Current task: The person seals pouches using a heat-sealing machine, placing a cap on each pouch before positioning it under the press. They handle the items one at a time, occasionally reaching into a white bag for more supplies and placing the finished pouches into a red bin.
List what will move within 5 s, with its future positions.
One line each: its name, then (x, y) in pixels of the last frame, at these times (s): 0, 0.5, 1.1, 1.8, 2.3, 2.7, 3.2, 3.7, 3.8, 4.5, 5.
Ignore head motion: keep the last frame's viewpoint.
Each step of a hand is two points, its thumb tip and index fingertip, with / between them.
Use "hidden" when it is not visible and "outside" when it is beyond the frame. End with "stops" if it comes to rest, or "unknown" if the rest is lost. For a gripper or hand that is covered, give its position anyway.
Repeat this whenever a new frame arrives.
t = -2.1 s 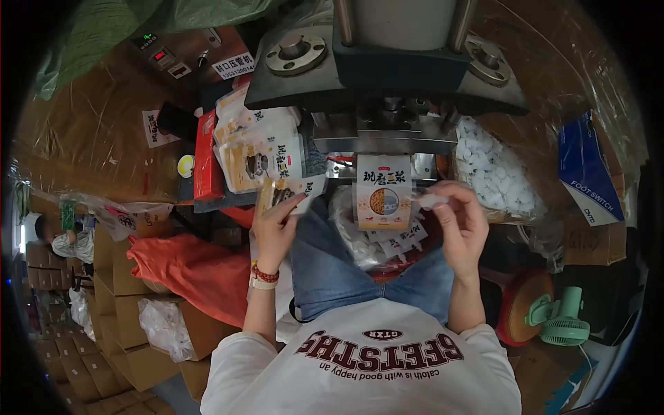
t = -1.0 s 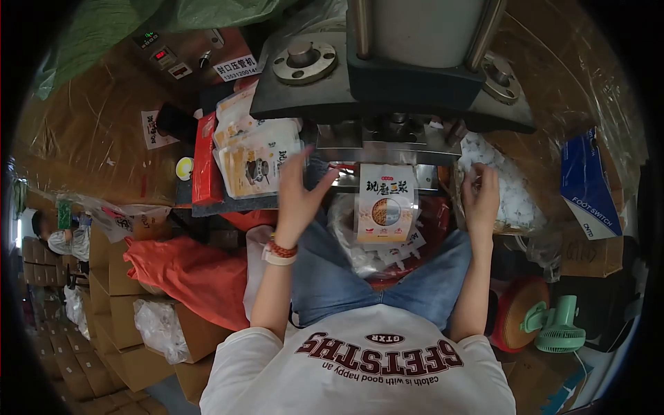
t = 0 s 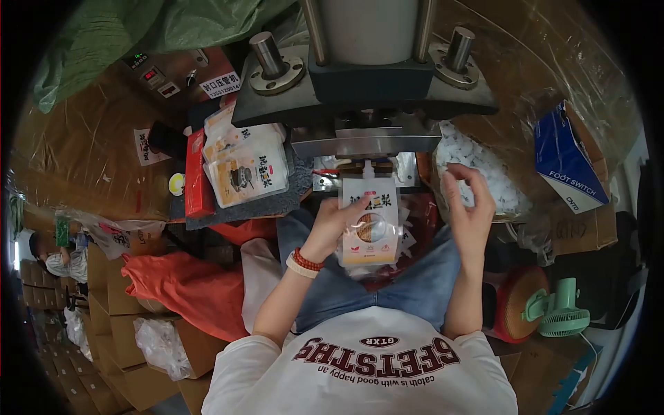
printed soy milk pouch: (249, 175) (249, 175) (313, 219) (368, 207) (366, 204) (366, 204) hidden hidden hidden hidden hidden
printed soy milk pouch: hidden hidden (246, 177) (246, 177) (263, 194) (296, 220) (370, 236) (368, 209) (367, 211) (367, 211) hidden
printed soy milk pouch: hidden hidden hidden hidden hidden (249, 177) (249, 177) (249, 177) (249, 177) (321, 246) (364, 207)
white plastic spout cap: (368, 170) (365, 180) (361, 194) hidden hidden hidden hidden hidden hidden hidden hidden
white plastic spout cap: hidden hidden (376, 230) hidden hidden (365, 169) hidden hidden hidden hidden hidden
white plastic spout cap: hidden hidden hidden hidden hidden (453, 178) (390, 214) (381, 209) (379, 208) (365, 200) hidden
white plastic spout cap: hidden hidden hidden hidden hidden hidden hidden hidden hidden (357, 255) (356, 226)
left hand: (366, 200)/(370, 208) (307, 180)/(280, 160) (312, 239)/(323, 220) (362, 182)/(366, 186) (284, 220)/(278, 193) (299, 236)/(305, 217) (369, 236)/(368, 238) (357, 183)/(362, 188) (329, 177)/(325, 171) (321, 252)/(339, 236) (361, 180)/(367, 184)
right hand: (443, 185)/(453, 169) (456, 175)/(457, 162) (377, 248)/(379, 225) (454, 179)/(458, 164) (450, 169)/(457, 166) (455, 187)/(461, 171) (390, 233)/(386, 206) (449, 175)/(454, 164) (455, 172)/(460, 163) (363, 266)/(361, 244) (455, 177)/(464, 164)

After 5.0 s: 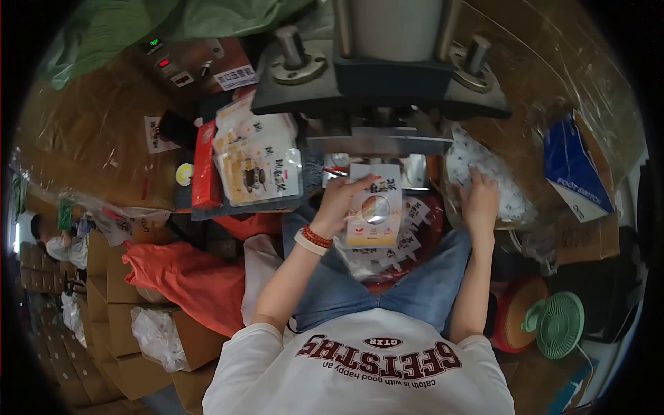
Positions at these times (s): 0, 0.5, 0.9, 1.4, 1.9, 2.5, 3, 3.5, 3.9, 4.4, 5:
printed soy milk pouch: (262, 176) (264, 198) (275, 204) (316, 218) (374, 215) (377, 199) (377, 199) hidden hidden hidden hidden
printed soy milk pouch: hidden hidden (256, 167) (256, 167) (256, 167) (268, 186) (304, 211) (289, 207) (347, 238) (376, 209) (369, 206)
printed soy milk pouch: hidden hidden hidden hidden hidden hidden (259, 169) (259, 169) (259, 169) (259, 169) (278, 208)
white plastic spout cap: (368, 223) (368, 195) (367, 175) hidden hidden hidden hidden hidden hidden hidden hidden
white plastic spout cap: hidden hidden (360, 236) (361, 236) (380, 166) (378, 183) (377, 197) hidden hidden hidden hidden
white plastic spout cap: hidden hidden hidden hidden hidden hidden (391, 226) (399, 212) (377, 224) hidden hidden
left hand: (372, 179)/(377, 183) (289, 213)/(289, 191) (293, 217)/(295, 192) (315, 238)/(335, 216) (375, 190)/(380, 193) (293, 207)/(288, 187) (312, 232)/(321, 214) (296, 221)/(299, 200) (356, 243)/(360, 233) (376, 180)/(380, 185) (284, 227)/(290, 208)
right hand: (465, 182)/(473, 170) (464, 177)/(470, 165) (372, 232)/(385, 218) (365, 239)/(379, 222) (461, 176)/(471, 165) (462, 176)/(462, 164) (382, 237)/(385, 218) (401, 221)/(406, 201) (379, 237)/(374, 207) (456, 180)/(458, 169) (441, 201)/(447, 189)

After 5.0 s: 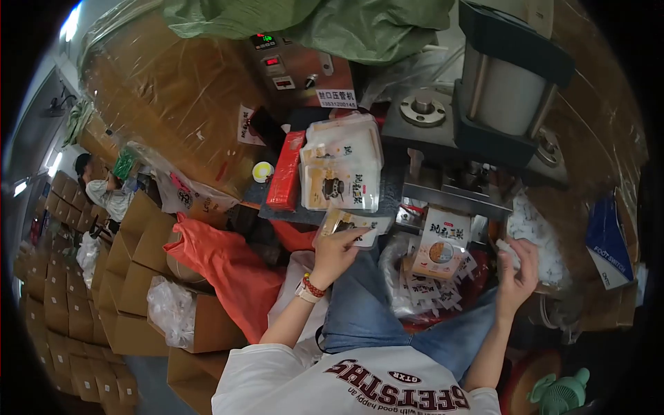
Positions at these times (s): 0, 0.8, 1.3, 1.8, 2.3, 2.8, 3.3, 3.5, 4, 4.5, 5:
printed soy milk pouch: (352, 228) (434, 253) (427, 257) (427, 257) (427, 257) (427, 257) hidden hidden hidden hidden hidden
white plastic spout cap: (505, 248) (452, 209) (440, 215) (401, 237) hidden hidden hidden hidden hidden hidden hidden
clear plastic bag of pouches: (420, 285) (420, 285) (420, 285) (420, 285) (420, 285) (420, 285) (419, 279) (427, 283) (428, 283) (433, 290) (428, 281)
red plastic basin: (438, 285) (438, 285) (438, 285) (437, 275) (442, 271) (448, 264) (435, 279) stops
left hand: (353, 247)/(364, 231) (440, 227)/(442, 233) (375, 283)/(391, 273) outside outside/(208, 406) outside (393, 267)/(378, 251) (389, 274)/(378, 266) (329, 243)/(326, 236) (344, 240)/(349, 237) (434, 329)/(436, 325)
right hand: (501, 252)/(507, 243) (501, 283)/(500, 281) (406, 292)/(410, 277) (471, 272)/(480, 263) (489, 270)/(480, 265) (487, 268)/(479, 264) (448, 320)/(453, 316) (478, 334)/(480, 331) (519, 332)/(507, 337) (526, 347)/(508, 350) (412, 310)/(414, 317)

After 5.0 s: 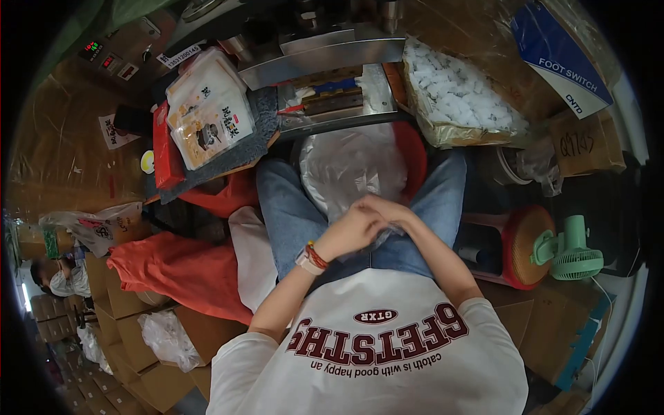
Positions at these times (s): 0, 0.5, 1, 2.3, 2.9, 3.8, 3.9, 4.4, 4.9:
clear plastic bag of pouches: (355, 178) (355, 177) (358, 179) (353, 172) (346, 173) (346, 237) (315, 273) (96, 350) (170, 344)
red plastic basin: (368, 174) (368, 174) (368, 174) (368, 174) (368, 174) (368, 174) (368, 174) (347, 186) (341, 189)
left hand: (383, 228)/(384, 222) (369, 164)/(368, 160) (363, 191)/(364, 188) (367, 176)/(369, 175) (384, 164)/(387, 178) (360, 236)/(381, 247) (296, 262)/(322, 270) (83, 386)/(75, 372) (187, 320)/(196, 324)
right hand: (351, 217)/(360, 224) (375, 173)/(366, 175) (388, 189)/(380, 187) (366, 180)/(372, 163) (382, 183)/(379, 185) (405, 185)/(396, 159) (381, 195)/(369, 169) (315, 238)/(315, 233) (322, 232)/(323, 227)

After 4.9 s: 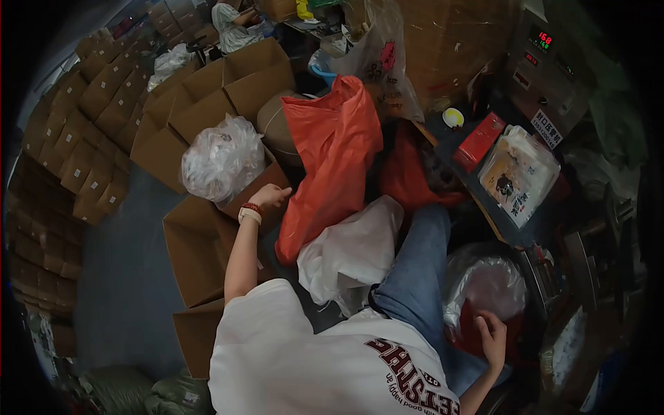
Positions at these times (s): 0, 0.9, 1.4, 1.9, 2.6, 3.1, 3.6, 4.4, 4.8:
empty clear plastic bag: (483, 287) (468, 296) (465, 291) (476, 289) (480, 292) (470, 298) (470, 308) (471, 317) (474, 314)
red plastic basin: (485, 306) (470, 312) (478, 308) (489, 310) stops
left hand: (291, 189)/(283, 199) (460, 257)/(453, 255) (448, 238)/(445, 237) (467, 262)/(462, 255) (470, 255)/(474, 236) (475, 264)/(475, 259) (467, 273)/(472, 249) (478, 257)/(477, 250) (484, 271)/(485, 266)
right hand: (479, 319)/(478, 316) (499, 339)/(505, 344) (505, 327)/(519, 327) (469, 263)/(470, 254) (482, 304)/(483, 289) (448, 343)/(450, 339) (499, 338)/(503, 331) (524, 324)/(529, 321) (521, 327)/(525, 323)

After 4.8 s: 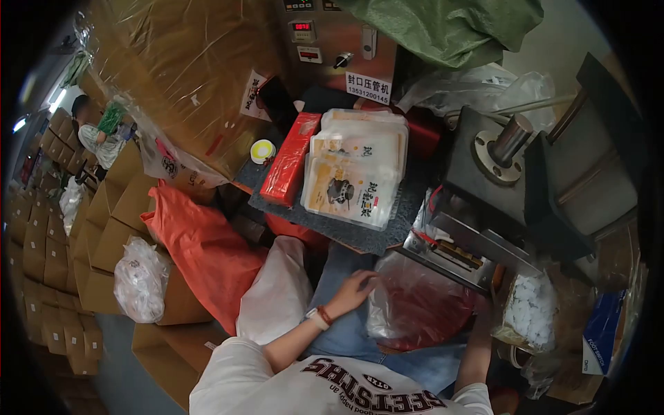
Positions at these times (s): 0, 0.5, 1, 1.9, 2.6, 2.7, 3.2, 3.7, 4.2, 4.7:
white woven sack: (276, 290) (268, 305) (249, 307) (258, 303) (273, 308) (274, 303) (266, 297) (266, 339) stops
fanned stack of printed pouches: (356, 168) (356, 168) (356, 168) (356, 168) (356, 168) (356, 168) (355, 150) (357, 154) (365, 168) (365, 168)
thick bundle of printed pouches: hidden hidden hidden hidden hidden hidden hidden (241, 343) (312, 335) (341, 318)
left hand: (375, 283)/(377, 275) (282, 351)/(279, 350) (269, 285)/(270, 277) (258, 286)/(258, 283) (286, 276)/(285, 271) (287, 275)/(286, 271) (277, 280)/(277, 274) (220, 342)/(216, 331) (301, 306)/(302, 306) (306, 314)/(315, 293)
right hand: (479, 286)/(483, 279) (374, 321)/(370, 313) (274, 309)/(281, 283) (262, 273)/(265, 270) (269, 265)/(271, 257) (299, 242)/(303, 233) (348, 175)/(359, 172) (333, 186)/(340, 179) (353, 353)/(341, 313) (384, 335)/(371, 315)

